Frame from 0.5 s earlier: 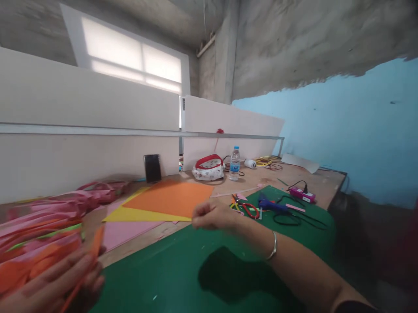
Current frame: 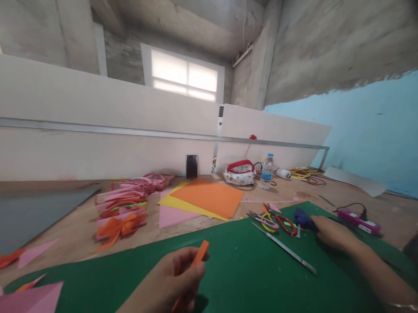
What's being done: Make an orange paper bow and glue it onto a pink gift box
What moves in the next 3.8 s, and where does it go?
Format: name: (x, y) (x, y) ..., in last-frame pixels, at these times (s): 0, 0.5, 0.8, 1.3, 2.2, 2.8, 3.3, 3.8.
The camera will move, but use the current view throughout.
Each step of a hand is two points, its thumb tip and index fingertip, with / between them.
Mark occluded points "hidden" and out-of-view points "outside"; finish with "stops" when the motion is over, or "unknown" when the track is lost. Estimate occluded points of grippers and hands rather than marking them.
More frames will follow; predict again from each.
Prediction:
orange paper strip: (194, 268) (197, 254) (199, 256) (200, 257) (202, 259) (190, 289) (187, 290) (190, 290)
blue hot glue gun: (307, 221) (297, 215) (264, 272) (258, 273) (259, 276) (235, 293) (221, 303) (256, 251)
left hand: (212, 259)/(207, 263) (207, 251)/(205, 266) (208, 255)/(208, 270) (210, 255)/(209, 276) (210, 256)/(210, 272) (207, 259)/(209, 275) (204, 254)/(209, 260) (206, 258)/(208, 262)
right hand: (321, 232)/(312, 228) (293, 232)/(288, 225) (257, 287)/(254, 279) (254, 292)/(255, 286) (254, 294)/(255, 292) (252, 274)/(243, 277) (254, 287)/(238, 287) (258, 265)/(249, 250)

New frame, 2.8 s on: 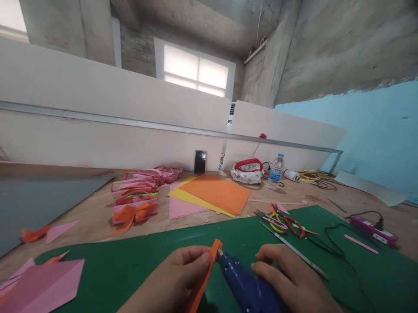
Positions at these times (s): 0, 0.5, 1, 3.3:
orange paper strip: (204, 278) (201, 279) (205, 279) (246, 279)
blue hot glue gun: (247, 287) (236, 294) (270, 248) (310, 210)
left hand: (220, 251)/(222, 267) (218, 246)/(221, 253) (220, 250)/(221, 254) (206, 238)/(207, 240)
right hand: (265, 271)/(254, 272) (269, 282)/(251, 281) (269, 262)/(261, 247) (293, 207)/(291, 204)

